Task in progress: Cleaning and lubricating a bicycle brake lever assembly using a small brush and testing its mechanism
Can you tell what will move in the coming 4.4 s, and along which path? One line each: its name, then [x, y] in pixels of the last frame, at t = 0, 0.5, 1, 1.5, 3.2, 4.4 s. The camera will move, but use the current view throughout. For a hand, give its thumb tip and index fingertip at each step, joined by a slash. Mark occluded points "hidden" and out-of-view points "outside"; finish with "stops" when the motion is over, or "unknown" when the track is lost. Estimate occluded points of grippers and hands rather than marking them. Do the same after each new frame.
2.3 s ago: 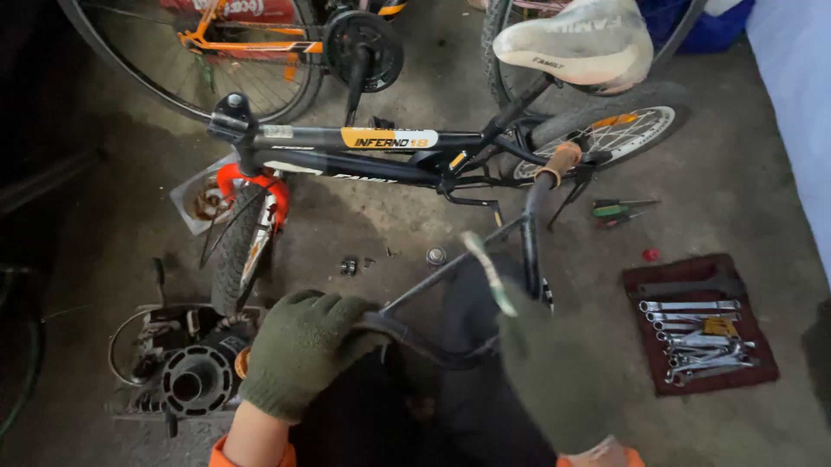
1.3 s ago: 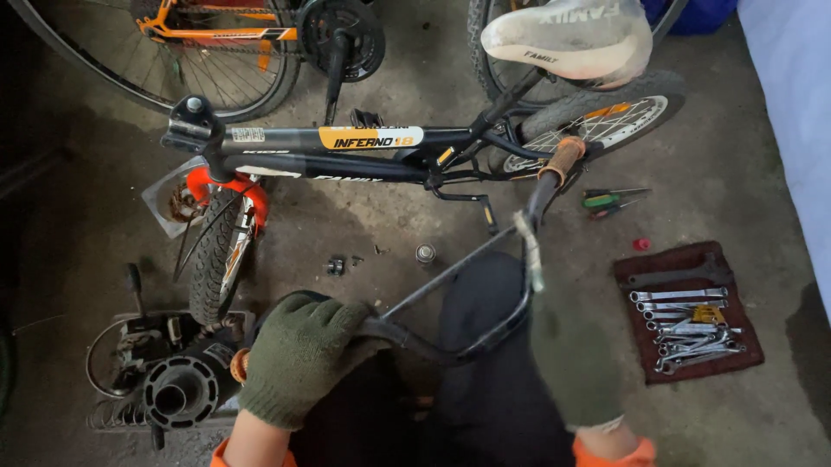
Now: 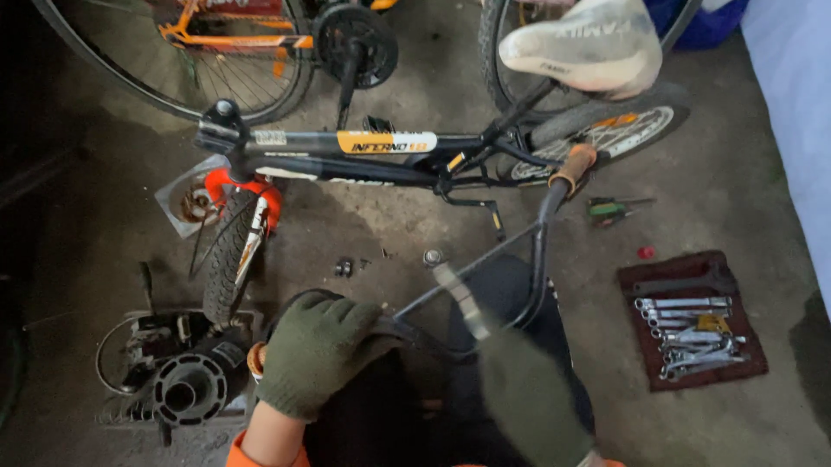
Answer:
black handlebar with orange grips: [441, 318] [436, 321] [434, 321] [433, 321] [408, 337] [444, 310]
white and green toothbrush: [464, 302] [498, 273] [520, 258] [541, 244] [521, 288] [520, 275]
left hand: [389, 340]/[374, 309] [387, 339]/[372, 310] [386, 339]/[374, 308] [382, 337]/[371, 306] [447, 326]/[453, 281] [451, 342]/[450, 303]
right hand: [488, 358]/[482, 338] [458, 381]/[452, 350] unknown

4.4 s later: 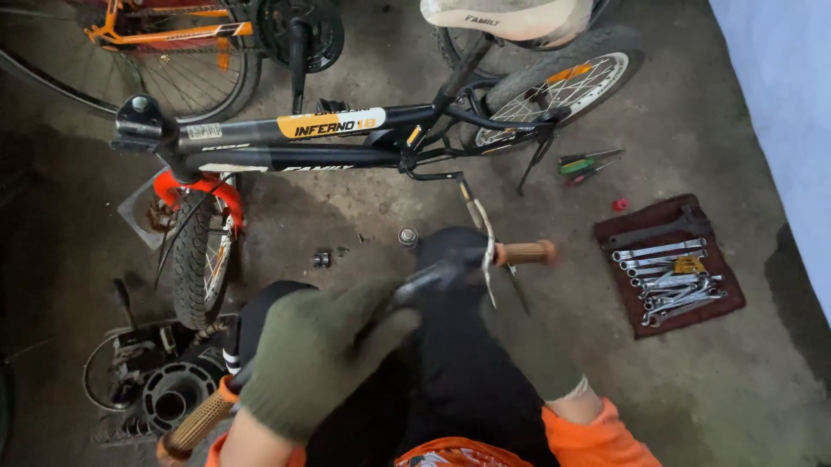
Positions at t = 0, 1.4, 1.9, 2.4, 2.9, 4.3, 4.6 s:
black handlebar with orange grips: [396, 296] [376, 239] [371, 264] [360, 270] [361, 280] [378, 273] [385, 264]
white and green toothbrush: [488, 249] [473, 258] [457, 262] [462, 254] [457, 269] [501, 269] [503, 263]
left hand: [406, 327]/[403, 287] [366, 290]/[342, 220] [384, 301]/[370, 289] [356, 302]/[346, 298] [356, 295]/[333, 300] [381, 319]/[365, 325] [393, 317]/[380, 321]
right hand: [490, 302]/[492, 280] [493, 292]/[509, 304] [476, 299]/[491, 305] [488, 297]/[496, 293] [486, 312]/[494, 307] [520, 302]/[526, 296] [516, 305]/[523, 297]

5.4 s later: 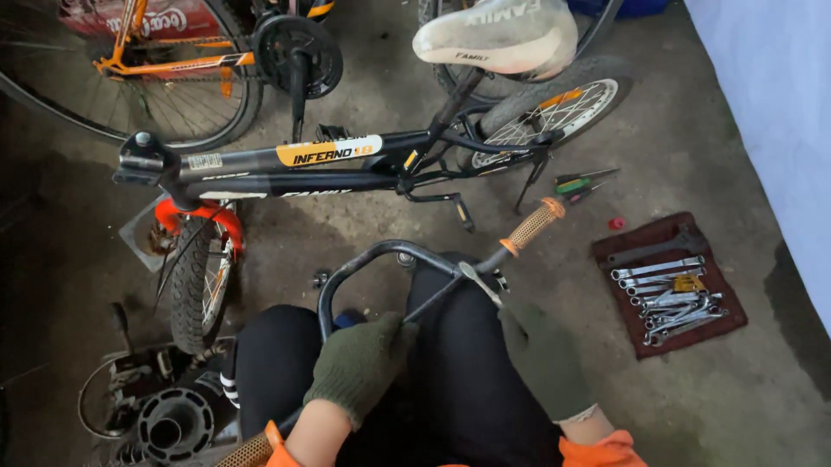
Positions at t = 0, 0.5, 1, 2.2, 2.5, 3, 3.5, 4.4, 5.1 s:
black handlebar with orange grips: [396, 292] [396, 297] [398, 296] [388, 305] [373, 321] [325, 359] [345, 343] [318, 342] [319, 340]
white and green toothbrush: [482, 285] [515, 264] [483, 294] [520, 270] [530, 272] [457, 303] [468, 293] [466, 293] [473, 298]
left hand: [408, 334]/[396, 342] [410, 333]/[399, 342] [410, 336]/[397, 347] [391, 348]/[385, 342] [358, 344]/[347, 335] [273, 383]/[262, 402] [332, 349]/[318, 334] [426, 335]/[412, 280] [421, 336]/[409, 282]
right hand: [511, 320]/[515, 312] [531, 303]/[538, 299] [513, 326]/[515, 308] [546, 304]/[548, 285] [546, 300]/[554, 282] [490, 332]/[489, 312] [494, 328]/[492, 315] [489, 334]/[496, 329] [494, 334]/[501, 318]

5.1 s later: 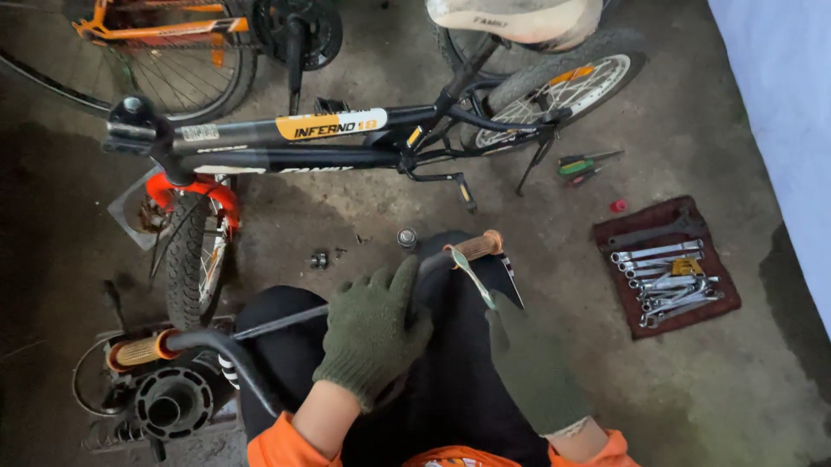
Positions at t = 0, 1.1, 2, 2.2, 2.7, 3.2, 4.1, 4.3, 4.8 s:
white and green toothbrush: [473, 278] [482, 264] [501, 256] [489, 267] [475, 271] [502, 254] stops
left hand: [420, 314]/[408, 260] [419, 310]/[407, 256] [421, 309]/[410, 254] [421, 308]/[409, 252] [419, 307]/[409, 264] [462, 264]/[449, 248] [459, 226]/[439, 249] [452, 229]/[434, 249] [462, 242]/[447, 251]
right hand: [494, 313]/[501, 298] [500, 305]/[507, 306] [510, 301]/[517, 302] [505, 306]/[508, 300] [499, 307]/[514, 322] [515, 300]/[521, 299] [512, 292]/[512, 283] [517, 298]/[514, 297] [516, 293]/[515, 290]

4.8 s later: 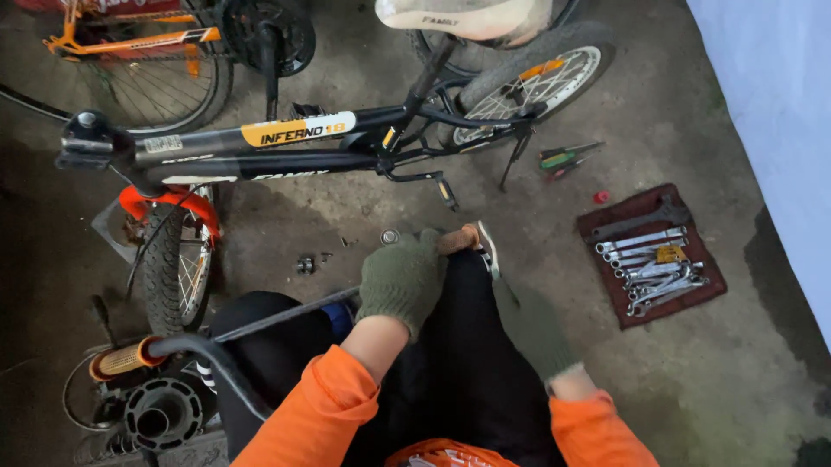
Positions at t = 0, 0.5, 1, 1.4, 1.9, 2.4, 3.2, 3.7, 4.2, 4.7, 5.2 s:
black handlebar with orange grips: [299, 311] [314, 305] [341, 335] [354, 314] [390, 265] [378, 149] outside outside outside [338, 73] [338, 73]
white and green toothbrush: [490, 250] [522, 256] [467, 248] [533, 233] [722, 260] [633, 232] [721, 134] [707, 130] [714, 124] [584, 188] [332, 235]
left hand: [439, 242]/[427, 252] [434, 244]/[423, 222] [431, 266]/[428, 223] [464, 259]/[466, 209] [551, 292]/[549, 288] [529, 247]/[537, 235] [585, 77]/[601, 66] [627, 65]/[624, 67] [447, 213]/[465, 165] [354, 231]/[358, 207] [311, 249]/[309, 241]
right hand: [500, 289]/[500, 286] [522, 301]/[526, 288] [478, 278]/[480, 252] [529, 255]/[539, 235] [632, 309]/[615, 278] [587, 280]/[577, 265] [628, 152]/[645, 130] [622, 148]/[639, 149] [638, 151]/[649, 149] [578, 197]/[579, 183] [353, 242]/[361, 226]

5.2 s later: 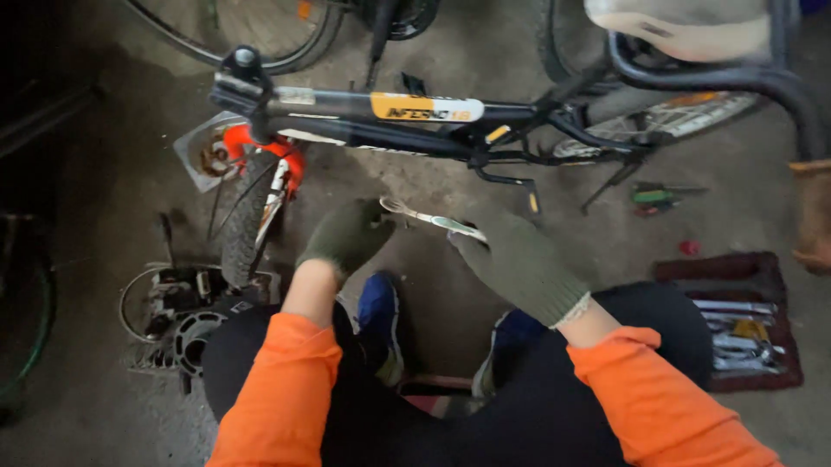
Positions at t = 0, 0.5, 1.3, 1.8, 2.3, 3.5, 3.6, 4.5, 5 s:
white and green toothbrush: [435, 221] [425, 224] [444, 228] [439, 242] [425, 237] [360, 219] [362, 215] [514, 102] [484, 228]
black brake lever with cable: hidden hidden hidden hidden hidden [193, 233] [180, 228] [422, 220] [470, 136]
left hand: [392, 223]/[388, 212] [388, 262]/[383, 250] [359, 271]/[368, 254] [371, 258]/[366, 256] [385, 250]/[369, 237] [146, 218]/[172, 215] [173, 211]/[163, 213] [367, 330]/[380, 274] [383, 195]/[426, 187]
right hand: [456, 234]/[466, 219] [443, 241]/[447, 222] [467, 250]/[460, 232] [464, 259]/[462, 245] [451, 257]/[446, 240] [392, 231]/[393, 222] [390, 233]/[393, 226] [438, 172]/[424, 169] [465, 268]/[451, 270]

